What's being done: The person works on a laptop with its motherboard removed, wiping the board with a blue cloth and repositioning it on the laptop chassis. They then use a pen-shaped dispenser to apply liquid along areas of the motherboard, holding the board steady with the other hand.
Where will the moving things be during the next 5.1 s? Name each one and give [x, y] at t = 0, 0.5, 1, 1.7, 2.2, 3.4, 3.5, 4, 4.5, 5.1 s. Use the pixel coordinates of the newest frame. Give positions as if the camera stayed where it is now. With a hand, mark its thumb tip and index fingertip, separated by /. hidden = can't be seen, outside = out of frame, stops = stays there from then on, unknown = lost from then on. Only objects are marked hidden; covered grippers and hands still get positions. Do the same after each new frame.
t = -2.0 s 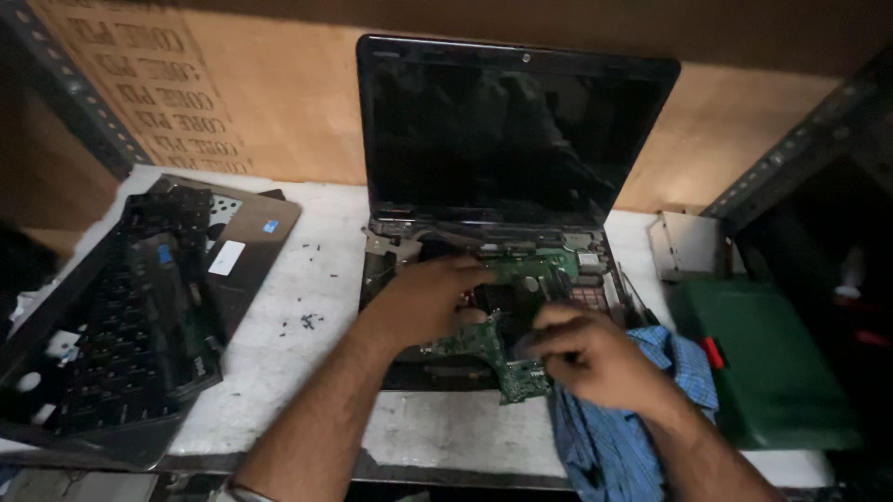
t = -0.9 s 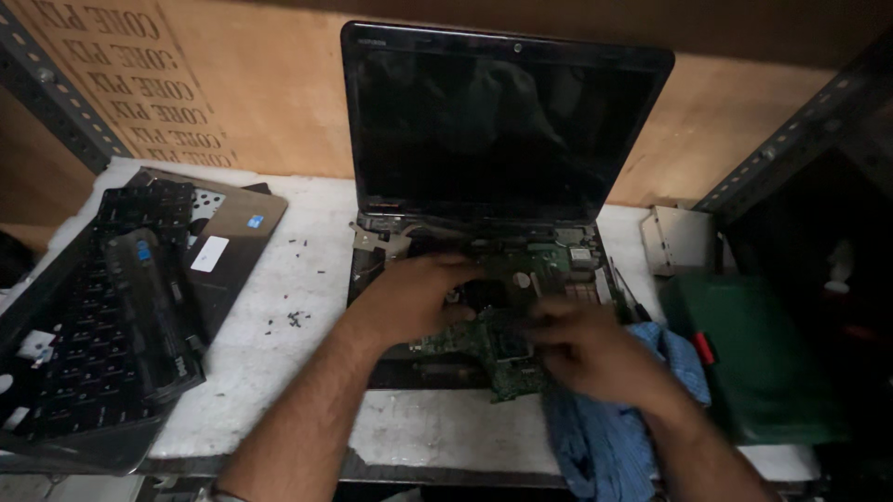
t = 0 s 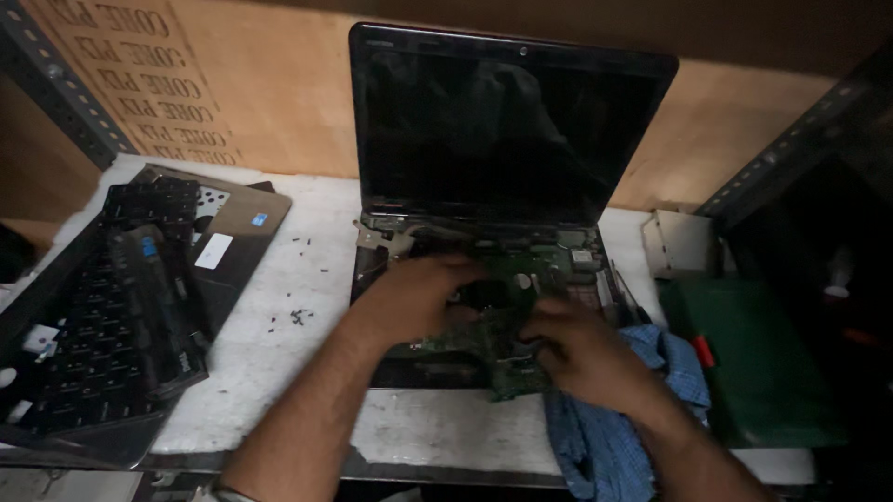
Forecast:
right hand: [545, 358]/[523, 339] [556, 355]/[531, 339] [543, 359]/[521, 328] [540, 375]/[521, 363] [545, 376]/[525, 367] [547, 352]/[521, 334] [542, 352]/[516, 336] [528, 341]/[504, 321] [549, 324]/[534, 300] [529, 347]/[510, 334]

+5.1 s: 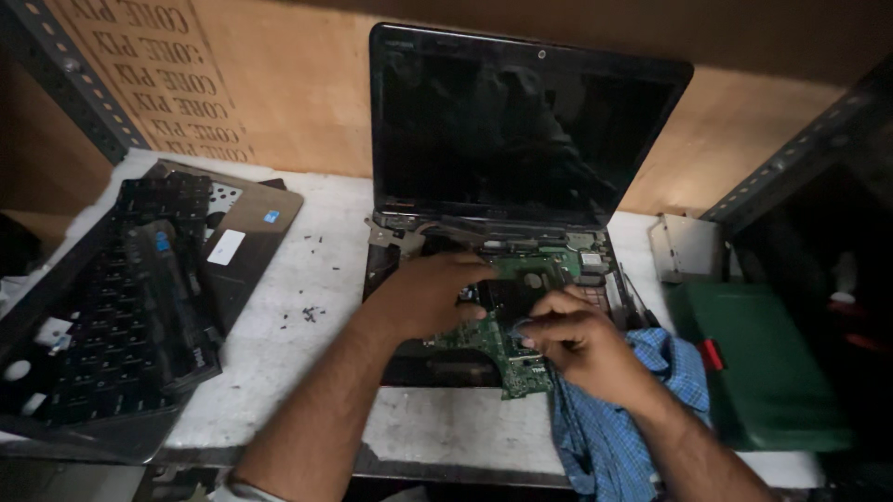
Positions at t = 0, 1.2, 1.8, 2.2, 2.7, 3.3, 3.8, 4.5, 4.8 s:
blue checked cloth: [617, 416] [620, 421] [618, 422] [634, 411] [655, 409] [647, 389] [640, 384] [653, 391] [664, 409]
metal heatsink with copper pipe: [409, 243] [409, 243] [409, 243] [409, 243] [409, 243] [406, 253] [414, 253] [470, 310] [541, 346]
left hand: [482, 319]/[495, 274] [480, 318]/[494, 271] [490, 297]/[494, 277] [612, 439]/[591, 417] [555, 426]/[552, 400] [419, 260]/[387, 264] [414, 274]/[399, 273] [458, 363]/[472, 334] [510, 399]/[523, 360]
right hand: [535, 349]/[516, 336] [544, 374]/[524, 366] [612, 318]/[621, 344] [622, 376]/[608, 371] [579, 442]/[580, 408] [627, 386]/[628, 393] [619, 382]/[619, 388] [617, 435]/[623, 421] [556, 445]/[559, 419]

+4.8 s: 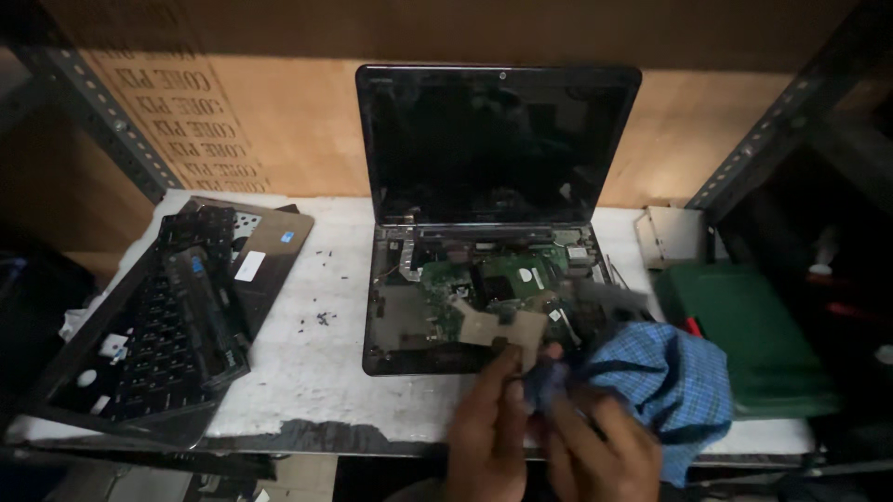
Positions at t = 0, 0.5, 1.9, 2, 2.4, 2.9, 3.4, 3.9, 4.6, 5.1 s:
blue checked cloth: [656, 386] [648, 390] [646, 378] [648, 375] [644, 376] [669, 399] [655, 374] stops
metal heatsink with copper pipe: [526, 330] [529, 323] [544, 436] [545, 434] [555, 433] [466, 417] [297, 226] [316, 219] [294, 236] [294, 236]
left hand: [511, 387]/[522, 351] [518, 377]/[528, 343] [557, 455]/[569, 413] [571, 449]/[588, 405] [562, 455]/[573, 402] [449, 435]/[472, 420] [280, 200]/[279, 195] [323, 210]/[283, 197] [196, 489]/[347, 472] [220, 353]/[316, 352]
right hand: [558, 428]/[557, 403] [546, 437]/[543, 414] [594, 462]/[569, 426] [585, 464]/[559, 435] [594, 443]/[581, 419] [731, 396]/[742, 381] [685, 346]/[689, 337] [680, 352]/[684, 344] stops

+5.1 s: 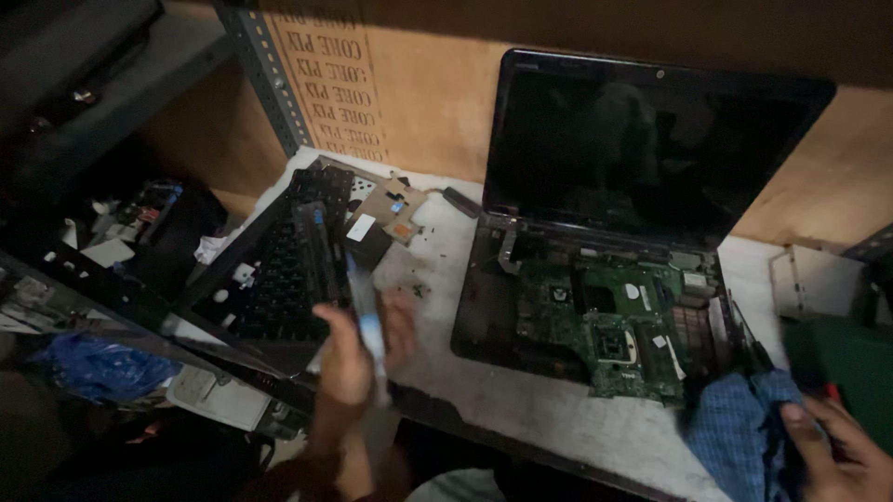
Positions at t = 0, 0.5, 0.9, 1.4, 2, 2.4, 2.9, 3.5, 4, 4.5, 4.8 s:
blue checked cloth: [742, 435] [749, 431] [717, 445] [707, 437] [708, 428] [722, 417] [791, 411] [797, 415] [801, 409] [789, 402] [785, 403]
green motherboard: [604, 321] [604, 321] [602, 321] [602, 323] [612, 305] [621, 307] [643, 318] [657, 323] [651, 316] [645, 314] [627, 314]
thermal paste syringe: [368, 328] [369, 309] [370, 295] stops
left hand: [321, 301]/[400, 321] [390, 293]/[370, 275] [551, 279]/[511, 249] [561, 292]/[514, 260] [567, 258]/[555, 236] [560, 258]/[569, 251] [573, 291]/[588, 267] [599, 303]/[613, 286] [598, 291]/[616, 283] [609, 301]/[613, 274] [607, 294]/[599, 262]
right hand: [786, 413]/[791, 408] [805, 418]/[815, 419] [668, 349]/[656, 333] [658, 309]/[677, 301] [664, 313]/[683, 297] [727, 303]/[747, 275] [651, 364]/[658, 308] [643, 375]/[637, 318] [673, 368]/[663, 318] [685, 348]/[698, 313] [696, 335]/[710, 309]

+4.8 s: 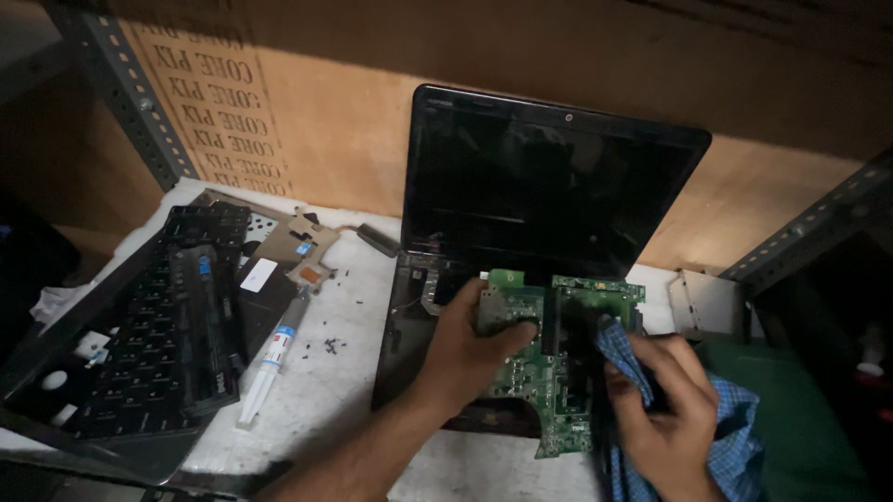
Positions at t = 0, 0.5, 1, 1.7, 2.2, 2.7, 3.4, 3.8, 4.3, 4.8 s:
left hand: [532, 329]/[522, 296] [514, 327]/[508, 294] [517, 327]/[508, 295] [520, 322]/[511, 298] [517, 331]/[510, 295] [514, 321]/[510, 297] [514, 321]/[510, 292] [511, 316]/[504, 293] [515, 317]/[507, 289] [507, 319]/[503, 298]
right hand: [616, 365]/[626, 338] [613, 359]/[620, 333] [610, 357]/[615, 331] [602, 359]/[607, 328] [596, 375]/[591, 334] [553, 389]/[543, 330] [559, 379]/[543, 329] [563, 377]/[541, 341] [534, 368]/[537, 348] [528, 351]/[523, 338]

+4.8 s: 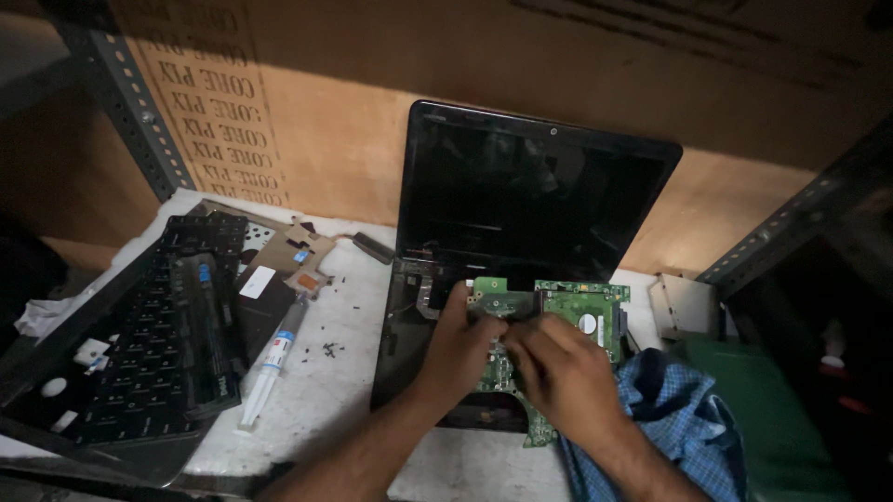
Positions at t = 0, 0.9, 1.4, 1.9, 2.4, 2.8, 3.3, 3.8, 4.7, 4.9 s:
blue checked cloth: [675, 418] [677, 416] [683, 423] [682, 423] [687, 426] [688, 426] [685, 426] [675, 429] [678, 432] [652, 437]
left hand: [498, 324]/[493, 303] [496, 312]/[494, 304] [495, 312]/[494, 303] [499, 315]/[499, 298] [499, 316]/[499, 298] [499, 314]/[499, 301] [499, 308]/[503, 297] [494, 301]/[499, 310] [473, 288]/[491, 300] [472, 289]/[485, 310]
right hand: [519, 353]/[514, 341] [550, 386]/[542, 376] [532, 391]/[528, 374] [521, 375]/[512, 350] [527, 416]/[526, 408] [535, 401]/[520, 387] [539, 414]/[513, 375] [542, 354]/[535, 335] [540, 399]/[528, 388] [676, 357]/[681, 343]

